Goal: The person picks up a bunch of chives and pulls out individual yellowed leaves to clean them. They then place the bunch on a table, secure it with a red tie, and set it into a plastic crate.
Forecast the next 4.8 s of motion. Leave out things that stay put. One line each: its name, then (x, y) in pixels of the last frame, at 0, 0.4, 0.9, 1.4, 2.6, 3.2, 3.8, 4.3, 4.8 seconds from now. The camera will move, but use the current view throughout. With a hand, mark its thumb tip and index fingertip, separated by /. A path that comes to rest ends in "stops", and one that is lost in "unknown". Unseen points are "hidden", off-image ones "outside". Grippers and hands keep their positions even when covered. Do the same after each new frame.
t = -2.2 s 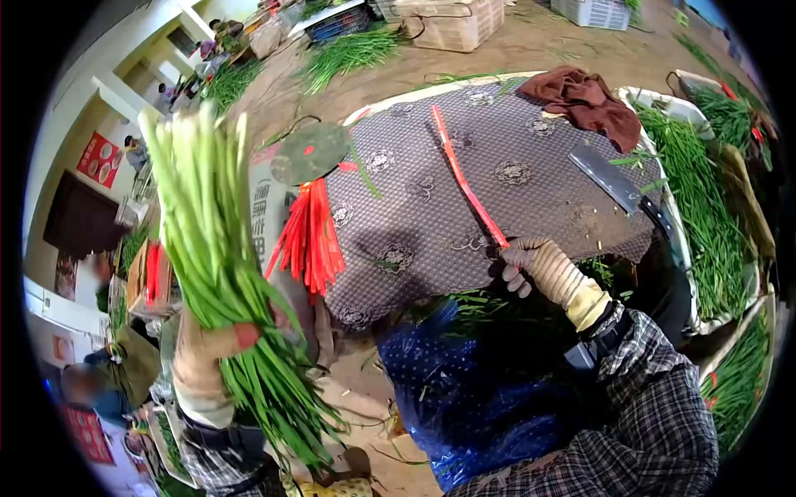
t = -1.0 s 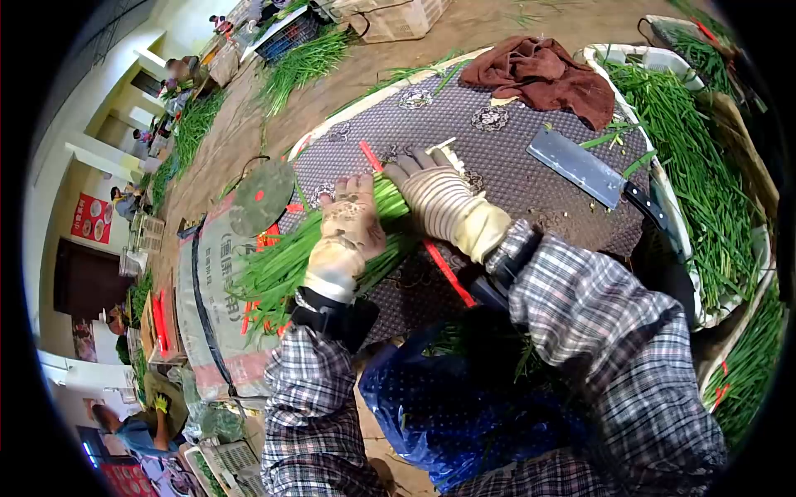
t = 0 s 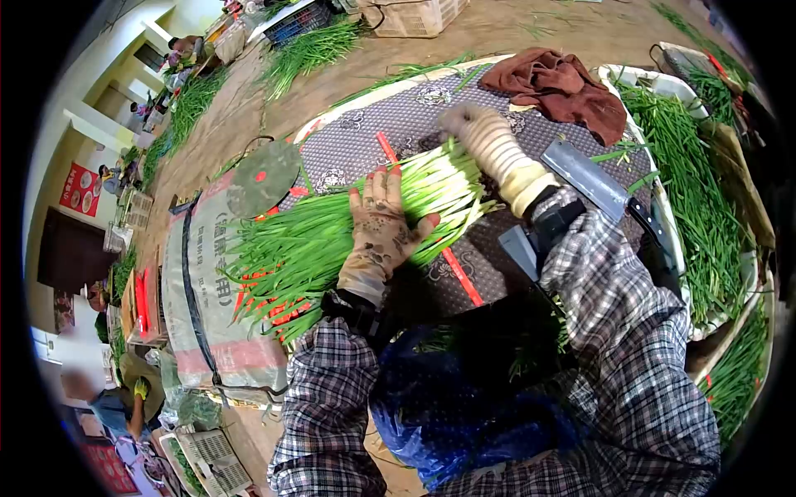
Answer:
bunch of cleaned chives with white stems: (354, 230) (351, 234) (356, 232) (345, 230) (386, 219) stops
large bunch of leafy chives: hidden hidden hidden hidden hidden (640, 162) (640, 162) (634, 144) (640, 165)
left hand: (436, 217)/(393, 165) (438, 218)/(391, 164) (442, 246)/(391, 166) (418, 214)/(407, 167) (368, 317)/(352, 257) (590, 285)/(598, 231) (682, 231)/(686, 187) (694, 220)/(695, 185) (689, 181)/(674, 155)
right hand: (443, 118)/(442, 118) (473, 213)/(465, 199) (565, 361)/(565, 360) (464, 218)/(459, 204) (595, 392)/(598, 374) (661, 373)/(670, 359) (675, 145)/(682, 153) (658, 156)/(674, 151) (673, 162)/(669, 163)

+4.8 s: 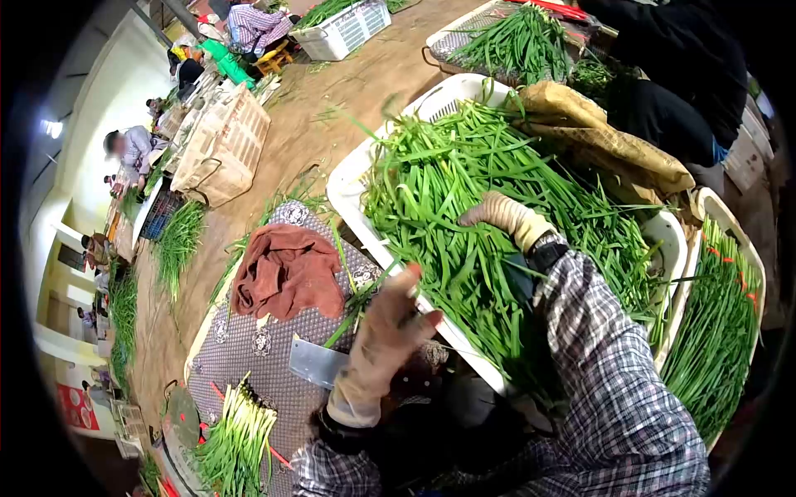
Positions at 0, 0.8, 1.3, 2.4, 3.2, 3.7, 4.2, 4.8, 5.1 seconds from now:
large bunch of leafy chives: (442, 236) (410, 226) (398, 261) (393, 359) outside (333, 384) (342, 395) (333, 391) (357, 416)
left hand: (432, 309)/(414, 268) (325, 237)/(316, 219) (351, 272)/(350, 250) (395, 406)/(391, 379) unknown
right hand: (459, 226)/(471, 212) (468, 293)/(475, 227) (465, 203)/(473, 91) (389, 458)/(318, 349) unknown

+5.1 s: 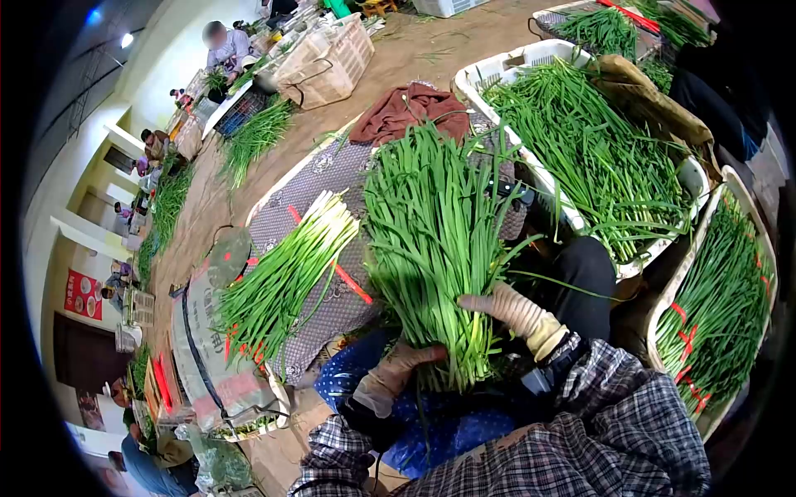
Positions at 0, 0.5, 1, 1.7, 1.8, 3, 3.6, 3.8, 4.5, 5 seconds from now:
large bunch of leafy chives: (438, 248) (433, 249) (378, 182) (330, 134) (328, 123) (350, 154) (335, 173) (314, 226) (285, 349) (275, 396)
left hand: (443, 346)/(441, 316) (416, 288)/(419, 269) (432, 297)/(407, 222) (335, 139)/(335, 102) (332, 110)/(330, 76) (248, 48)/(268, 45) (235, 87)/(264, 76) (158, 167)/(177, 160) (107, 330)/(127, 329) (118, 412)/(136, 403)
right hand: (461, 300)/(466, 281) (468, 236)/(456, 234) (403, 266)/(396, 184) (309, 67)/outside (251, 75)/(267, 24) (507, 172)/(505, 164) (445, 175)/(441, 166) (482, 250)/(486, 240) (491, 323)/(500, 310) (478, 302)/(486, 284)

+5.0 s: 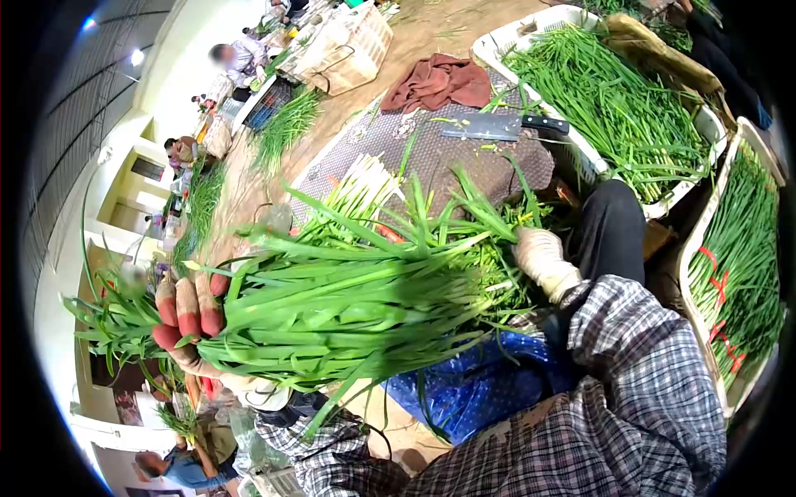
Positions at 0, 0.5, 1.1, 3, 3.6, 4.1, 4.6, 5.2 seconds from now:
large bunch of leafy chives: (317, 311) (321, 350) (303, 308) (326, 202) (299, 172) (281, 199) (293, 184) (303, 168)
left hand: (151, 329)/(173, 322) (165, 396)/(176, 375) (197, 238)/(213, 241) (171, 169)/(184, 159) (178, 133)/(195, 128) (155, 137)/(168, 143) (177, 131)/(185, 133) (174, 115)/(186, 126)
right hand: (513, 249)/(520, 232) (496, 264)/(496, 251) (463, 267)/(443, 272) (520, 251)/(525, 258) (460, 239)/(452, 191) (521, 280)/(520, 264) (452, 237)/(434, 233) (447, 236)/(440, 232)

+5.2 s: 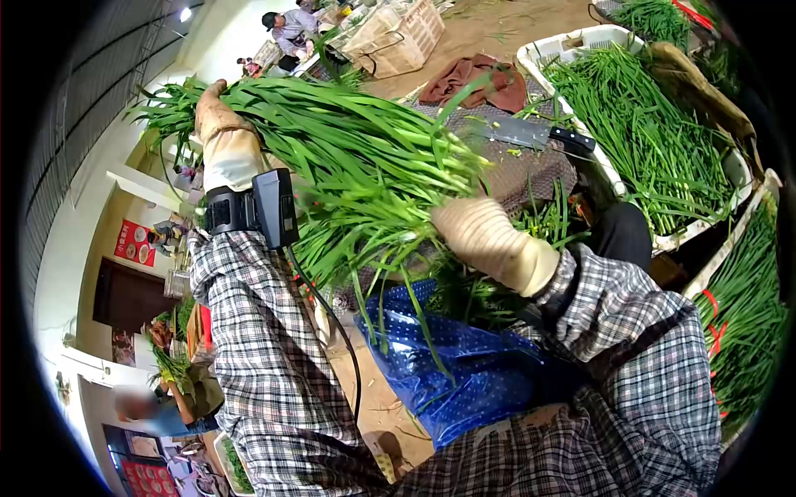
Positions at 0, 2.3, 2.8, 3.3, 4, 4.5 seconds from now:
large bunch of leafy chives: (336, 143) (321, 142) (324, 126) (331, 142) (325, 131) (313, 164)
left hand: (221, 78)/(232, 89) (195, 87)/(210, 91) (194, 64)/(202, 66) (201, 92)/(202, 85) (196, 102)/(197, 89) (188, 129)/(190, 119)
right hand: (455, 226)/(450, 222) (478, 280)/(475, 233) (443, 177)/(413, 160) (507, 258)/(504, 248) (475, 226)/(457, 230) (456, 220)/(454, 184)

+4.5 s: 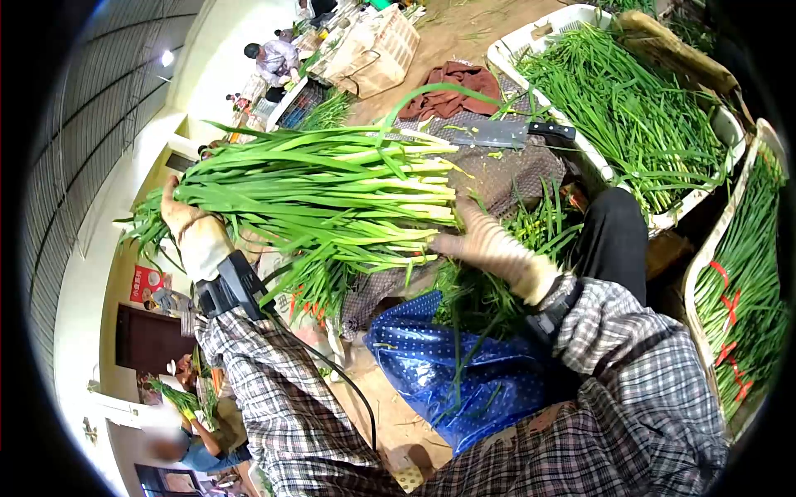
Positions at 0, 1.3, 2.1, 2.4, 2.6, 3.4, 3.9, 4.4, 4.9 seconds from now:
large bunch of leafy chives: (305, 196) (317, 229) (318, 245) (325, 245) (319, 261) (353, 354) (358, 370) (373, 382) (363, 381)
left hand: (181, 181)/(182, 170) (179, 204)/(192, 197) (193, 231)/(202, 229) (187, 240)/(195, 239) (177, 253)/(185, 248) (242, 388)/(255, 389) (268, 410)/(274, 406) (275, 416)/(286, 413) (262, 414)/(271, 405)
right hand: (436, 236)/(431, 202) (442, 272)/(430, 255) (499, 322)/(489, 305) (432, 245)/(430, 240) (431, 273)/(428, 253) (499, 266)/(498, 258) (432, 336)/(421, 309) (425, 280)/(426, 256) (470, 249)/(468, 243)

